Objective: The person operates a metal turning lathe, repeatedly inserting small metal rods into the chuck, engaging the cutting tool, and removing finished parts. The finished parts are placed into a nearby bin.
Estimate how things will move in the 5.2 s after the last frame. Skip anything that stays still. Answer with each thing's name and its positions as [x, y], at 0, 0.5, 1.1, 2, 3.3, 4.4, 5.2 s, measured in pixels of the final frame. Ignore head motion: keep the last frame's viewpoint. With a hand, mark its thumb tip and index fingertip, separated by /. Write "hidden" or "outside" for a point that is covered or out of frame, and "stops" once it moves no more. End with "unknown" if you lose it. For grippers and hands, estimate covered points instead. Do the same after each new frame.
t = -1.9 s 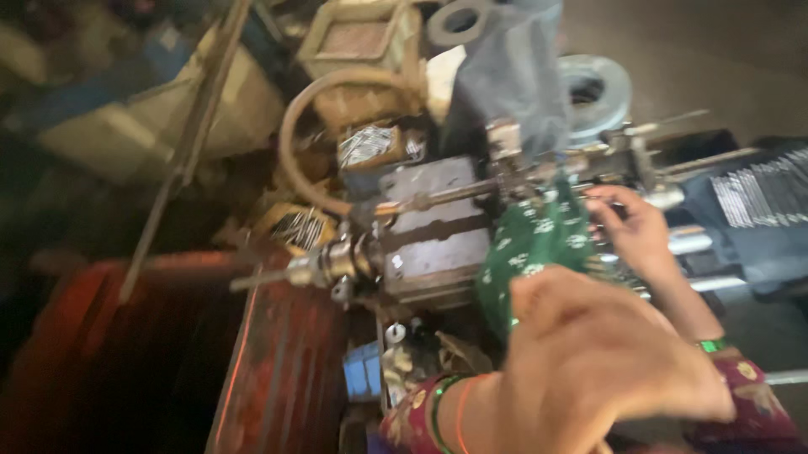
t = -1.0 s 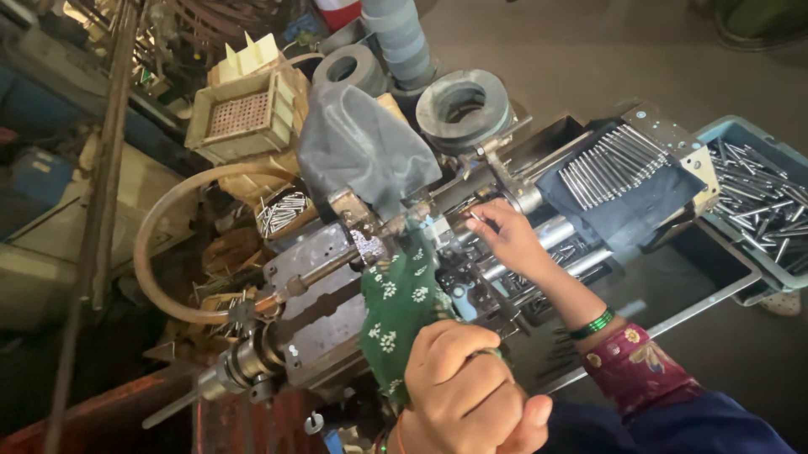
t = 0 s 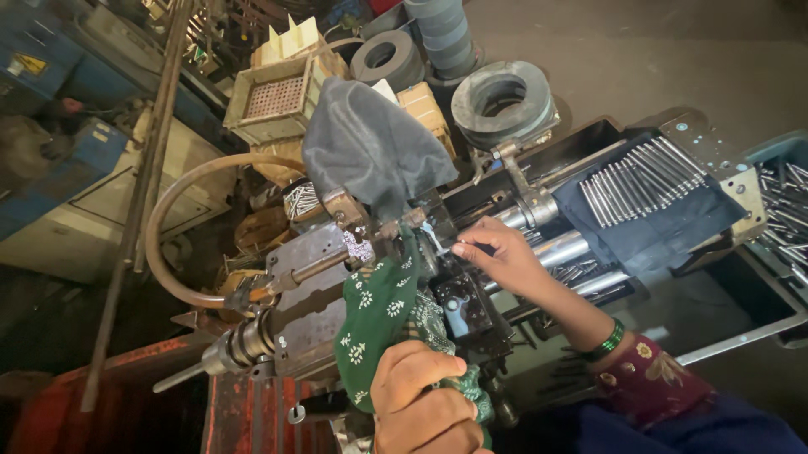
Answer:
left hand: [501, 444]/[455, 432] [486, 416]/[466, 421] [483, 417]/[464, 419] [479, 416]/[460, 418] [471, 413]/[455, 416] [473, 416]/[455, 420] [475, 420]/[456, 422]
right hand: [458, 251]/[460, 244] [447, 251]/[459, 256] [447, 252]/[458, 257] [472, 236]/[461, 235] [473, 278]/[449, 250] stops

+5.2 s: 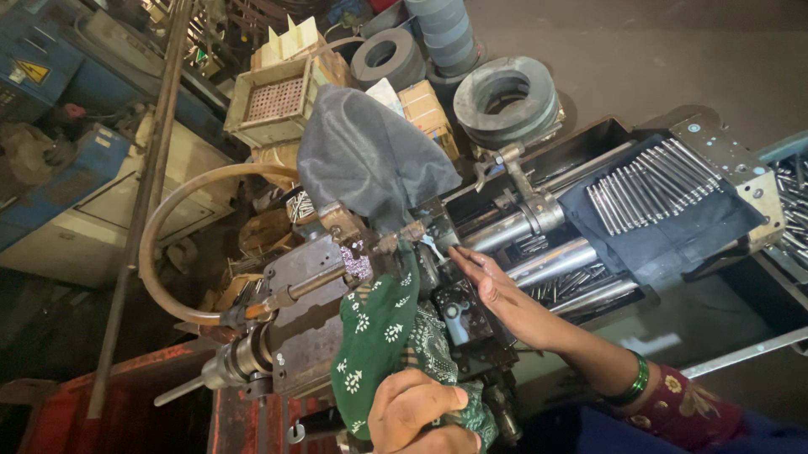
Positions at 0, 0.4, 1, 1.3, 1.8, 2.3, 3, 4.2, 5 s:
small steel rod: hidden hidden hidden hidden hidden hidden [642, 164] [500, 252] [496, 252]
left hand: [483, 434]/[464, 435] [483, 435]/[462, 437] [484, 431]/[462, 436] [484, 433]/[464, 436] [462, 440]/[458, 440] [445, 424]/[444, 409] [462, 444]/[448, 449] [478, 443]/[463, 438] [479, 435]/[457, 431]
right hand: [484, 284]/[452, 253] [484, 284]/[453, 251] [484, 282]/[453, 251] [484, 283]/[452, 252] [490, 270]/[476, 231] [645, 147]/[650, 140] [633, 156]/[646, 151] [482, 256]/[485, 249] [481, 257]/[484, 248]

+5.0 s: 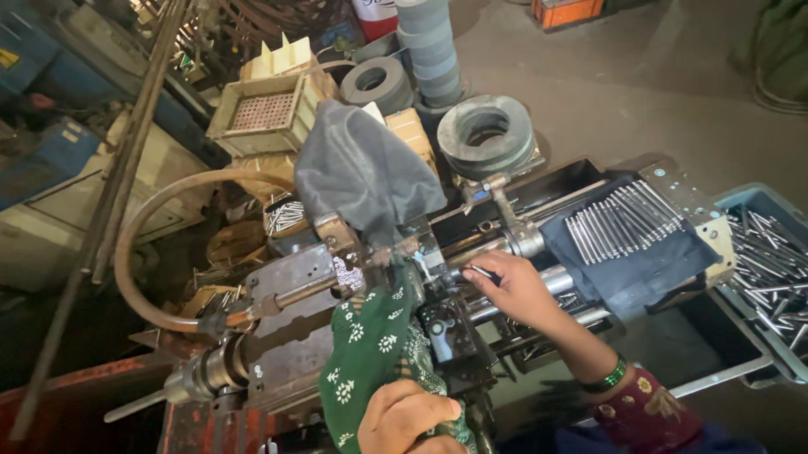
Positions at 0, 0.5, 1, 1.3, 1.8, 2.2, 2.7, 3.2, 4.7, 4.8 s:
small steel rod: [481, 271] [482, 272] [482, 272] [481, 271] [482, 272] [481, 272] [482, 272] [482, 270] [430, 275] [430, 276]
left hand: [465, 449]/[444, 445] [452, 435]/[448, 427] [456, 435]/[445, 428] [458, 438]/[443, 433] outside [466, 453]/[444, 452] [467, 447]/[444, 451] [468, 445]/[443, 453] outside outside
right hand: [466, 275]/[469, 266] [467, 276]/[471, 268] [466, 276]/[471, 269] [467, 276]/[471, 268] [466, 276]/[470, 267] [466, 275]/[470, 266] [467, 276]/[470, 266] [467, 273]/[469, 264] [432, 273]/[439, 276] [432, 273]/[439, 276]

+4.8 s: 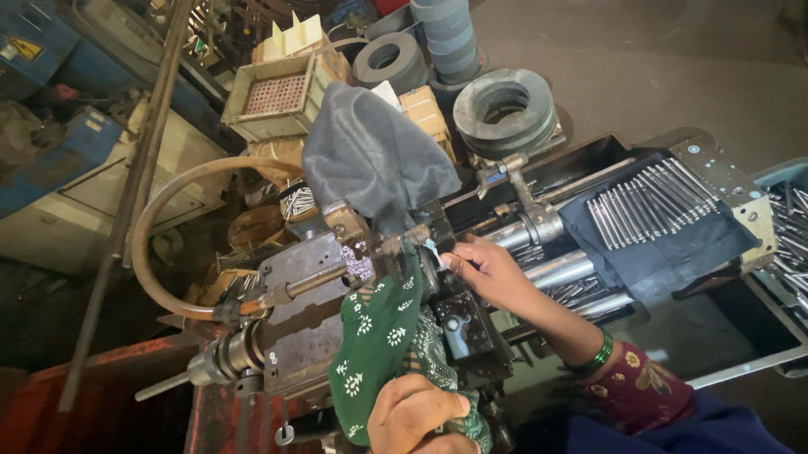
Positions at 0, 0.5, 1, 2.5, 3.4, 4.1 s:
left hand: [478, 449]/[457, 445] [482, 450]/[455, 446] [477, 452]/[455, 449] [479, 437]/[460, 432] outside/[454, 450] outside/[469, 442]
right hand: [445, 260]/[453, 264] [443, 260]/[455, 266] [452, 258]/[464, 266] [465, 268]/[450, 250] [482, 273]/[450, 253] [482, 275]/[454, 252]

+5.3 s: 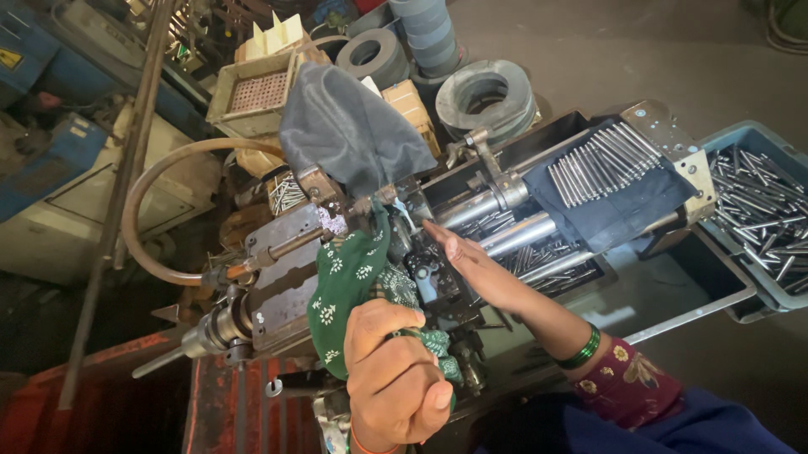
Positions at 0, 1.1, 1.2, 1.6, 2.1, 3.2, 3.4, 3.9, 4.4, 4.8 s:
left hand: [458, 381]/[431, 377] [460, 380]/[428, 379] [459, 381]/[426, 380] [450, 387]/[421, 385] [446, 380]/[415, 381] [421, 329]/[426, 333] [423, 322]/[425, 333] [427, 334]/[425, 340] [428, 334]/[427, 335] [428, 334]/[428, 334]
right hand: [449, 240]/[427, 223] [514, 195]/[518, 178] [540, 182]/[547, 168] [551, 177]/[561, 166] [550, 175]/[555, 161] [462, 214]/[461, 210] stops

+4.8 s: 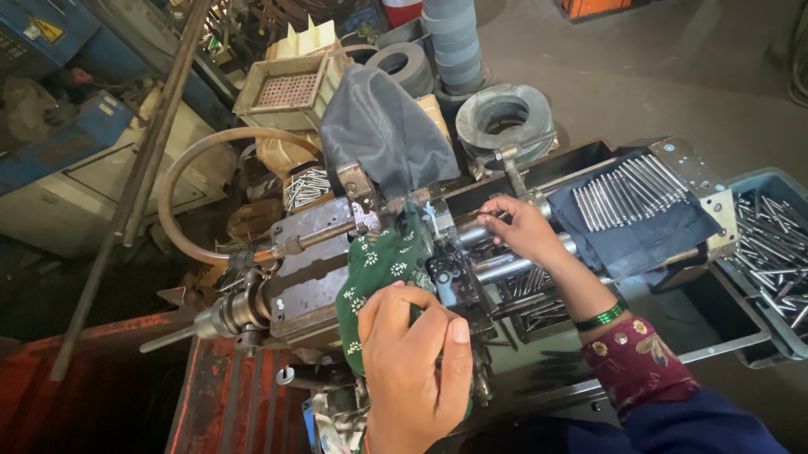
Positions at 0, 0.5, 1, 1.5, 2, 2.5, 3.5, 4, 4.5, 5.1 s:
right hand: [480, 221]/[481, 218] [480, 220]/[480, 217] [479, 221]/[480, 218] [478, 221]/[479, 219] [479, 222]/[478, 219] [477, 222]/[478, 219] [475, 223]/[475, 219] [475, 223]/[474, 219] [474, 223]/[473, 219] [461, 226]/[467, 227]

